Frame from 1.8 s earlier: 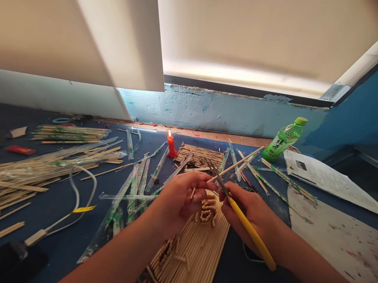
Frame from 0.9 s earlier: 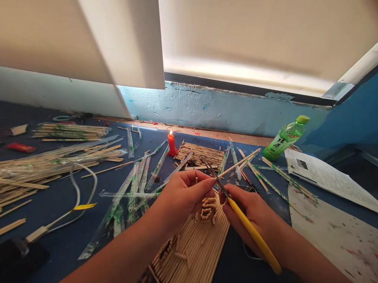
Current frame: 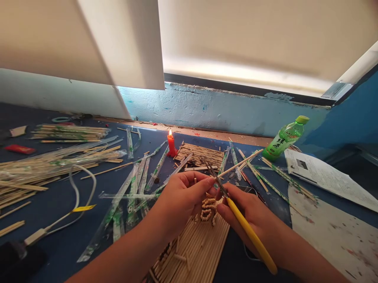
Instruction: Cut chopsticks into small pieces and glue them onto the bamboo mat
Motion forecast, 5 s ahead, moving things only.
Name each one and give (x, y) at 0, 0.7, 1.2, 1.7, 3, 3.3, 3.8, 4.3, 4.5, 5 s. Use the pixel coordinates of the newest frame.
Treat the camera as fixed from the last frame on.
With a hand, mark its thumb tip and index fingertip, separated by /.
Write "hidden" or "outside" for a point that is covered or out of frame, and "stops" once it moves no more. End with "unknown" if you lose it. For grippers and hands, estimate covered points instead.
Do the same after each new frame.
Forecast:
scissors with yellow and red handles: (237, 213) (237, 212) (237, 211) (238, 213) (255, 172) (257, 172) (265, 172) (278, 174) stops
long wooden chopstick: (237, 165) (234, 166) (234, 164) (237, 163) (226, 156) (241, 165) (259, 173) (263, 181) (263, 183) (243, 181)
left hand: (220, 177)/(215, 185) (221, 180)/(215, 185) (220, 180)/(216, 186) (221, 179)/(216, 183) (216, 176)/(212, 184) (221, 183)/(220, 192) (219, 186)/(216, 202) (213, 180)/(215, 189) (210, 167)/(210, 188) (229, 186)/(235, 212)
right hand: (216, 208)/(223, 210) (216, 210)/(222, 212) (218, 205)/(225, 213) (217, 209)/(222, 210) (256, 172)/(257, 160) (248, 170)/(253, 148) (261, 172)/(258, 174) (260, 183)/(261, 185) (260, 181)/(258, 184) (247, 172)/(243, 177)

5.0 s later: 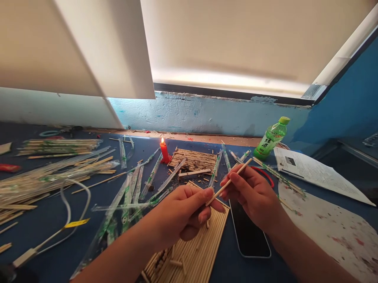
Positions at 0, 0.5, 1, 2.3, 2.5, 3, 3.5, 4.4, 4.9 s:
scissors with yellow and red handles: (260, 173) (260, 173) (260, 173) (260, 173) (260, 173) (247, 174) (247, 173) (219, 213) (219, 210)
long wooden chopstick: (229, 182) (229, 182) (230, 181) (232, 178) (223, 170) (220, 169) (213, 162) (222, 162) (225, 168)
left hand: (216, 188)/(223, 212) (215, 189)/(226, 207) (215, 194)/(225, 208) (215, 194)/(223, 207) (211, 185)/(215, 197) (210, 184)/(213, 193) (205, 179)/(209, 185) (200, 184)/(204, 193) (197, 188)/(206, 192)
right hand: (232, 174)/(230, 178) (232, 174)/(231, 179) (233, 174)/(231, 177) (236, 173)/(231, 175) (246, 165)/(241, 166) (249, 175)/(250, 171) (248, 175)/(254, 164) (214, 228)/(203, 201) (207, 221)/(198, 194)

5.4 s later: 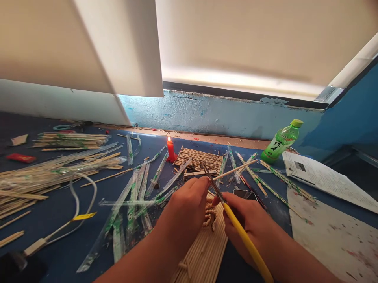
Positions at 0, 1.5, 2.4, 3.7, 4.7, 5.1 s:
long wooden chopstick: (233, 171) (227, 164) (230, 168) (230, 168) (234, 172) (234, 170)
left hand: (204, 189)/(212, 192) (211, 179)/(208, 189) (217, 180)/(211, 192) (214, 180)/(208, 191) (218, 184)/(210, 200) (218, 184)/(207, 195)
right hand: (216, 222)/(213, 219) (221, 216)/(223, 219) (216, 214)/(218, 216) (219, 214)/(222, 220) (217, 217)/(210, 213) (221, 217)/(218, 219)

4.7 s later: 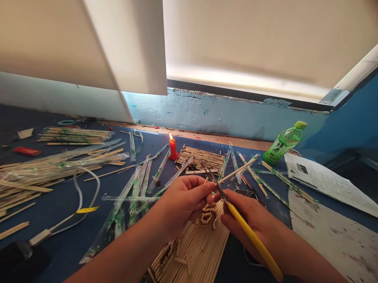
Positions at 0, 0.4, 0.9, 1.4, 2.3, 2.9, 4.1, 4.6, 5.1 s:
scissors with yellow and red handles: (239, 218) (238, 218) (238, 218) (238, 218) (236, 215) (233, 213) (237, 213) (237, 214) (239, 207)
left hand: (220, 183)/(212, 199) (221, 183)/(209, 193) (220, 180)/(211, 192) (220, 187)/(215, 197) (220, 184)/(215, 194) (215, 177)/(213, 187) (215, 186)/(215, 186) (212, 187)/(216, 187) (218, 194)/(217, 197)
right hand: (218, 216)/(211, 211) (222, 216)/(219, 218) (218, 218)/(216, 217) (221, 217)/(223, 222) (218, 216)/(223, 219) (224, 213)/(225, 214) (219, 211)/(223, 216) (222, 214)/(222, 217) (230, 201)/(233, 204)

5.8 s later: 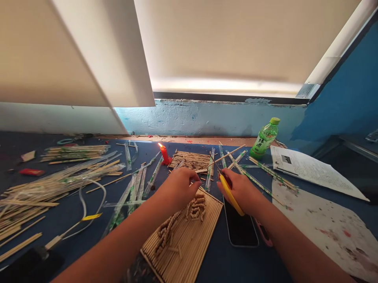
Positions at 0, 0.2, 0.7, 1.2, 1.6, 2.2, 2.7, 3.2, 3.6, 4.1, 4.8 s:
scissors with yellow and red handles: (226, 187) (227, 185) (224, 184) (225, 185) (226, 185) (222, 190) (223, 194) (219, 195) (218, 195) (246, 171) (249, 179)
long wooden chopstick: (227, 154) (231, 153) (227, 153) (228, 153) (230, 152) (223, 155) (221, 157) (220, 159) (208, 154) (227, 162) (232, 173)
left hand: (202, 182)/(201, 186) (206, 190)/(200, 189) (205, 184)/(202, 179) (204, 182)/(200, 178) (210, 183)/(201, 182) (201, 244)/(195, 241) (204, 214)/(196, 220) (208, 176)/(207, 174) (199, 169)/(198, 170) (214, 184)/(211, 183) (213, 188)/(212, 203)
right hand: (220, 183)/(218, 179) (222, 181)/(220, 174) (221, 183)/(219, 176) (221, 183)/(219, 177) (221, 184)/(221, 180) (215, 190)/(215, 185) (214, 194)/(214, 189) (211, 194)/(216, 194) (208, 193)/(208, 181) (231, 165)/(232, 159) (231, 170)/(235, 167)

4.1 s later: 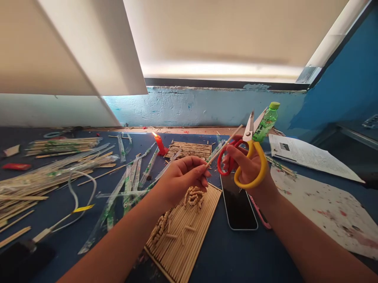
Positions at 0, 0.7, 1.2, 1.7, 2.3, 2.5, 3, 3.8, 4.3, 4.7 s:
scissors with yellow and red handles: (246, 153) (248, 161) (247, 166) (238, 162) (237, 162) (237, 161) (221, 187) (219, 188) (218, 182) (217, 183)
long wooden chopstick: (224, 145) (231, 156) (229, 157) (220, 160) (220, 160) (218, 158) (211, 145) (212, 151) (210, 146) (209, 148)
left hand: (211, 168)/(208, 168) (210, 173)/(210, 189) (204, 163)/(206, 176) (210, 169)/(214, 184) (218, 179)/(220, 187) (215, 178)/(217, 188) (198, 166)/(204, 172) (197, 172)/(202, 184) (199, 161)/(203, 169) (200, 163)/(198, 166)
right hand: (229, 148)/(230, 142) (229, 153)/(234, 150) (228, 157)/(239, 151) (222, 156)/(223, 155) (219, 158)/(221, 162) (218, 159)/(218, 154) (206, 190)/(207, 180) (213, 189)/(214, 192) (212, 187)/(208, 186) (206, 185)/(208, 185)

